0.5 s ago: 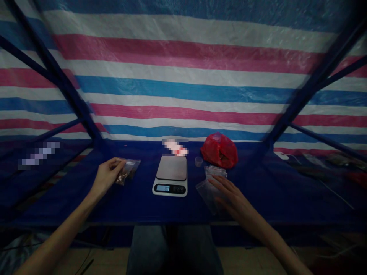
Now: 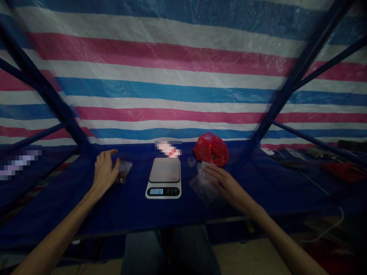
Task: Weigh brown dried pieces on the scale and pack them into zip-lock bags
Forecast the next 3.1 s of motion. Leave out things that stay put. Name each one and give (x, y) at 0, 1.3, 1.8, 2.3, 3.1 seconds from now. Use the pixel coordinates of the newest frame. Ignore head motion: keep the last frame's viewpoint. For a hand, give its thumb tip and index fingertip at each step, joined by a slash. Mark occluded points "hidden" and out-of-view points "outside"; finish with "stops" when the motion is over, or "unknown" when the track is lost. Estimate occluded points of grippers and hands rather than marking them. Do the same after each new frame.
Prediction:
left hand: (119, 158)/(118, 153) (145, 158)/(145, 162) (146, 159)/(147, 164) (147, 159)/(149, 164) (145, 157)/(147, 161)
right hand: (211, 180)/(202, 169) (211, 151)/(207, 153) (217, 142)/(215, 143) (197, 156)/(193, 157) (191, 161)/(189, 162)

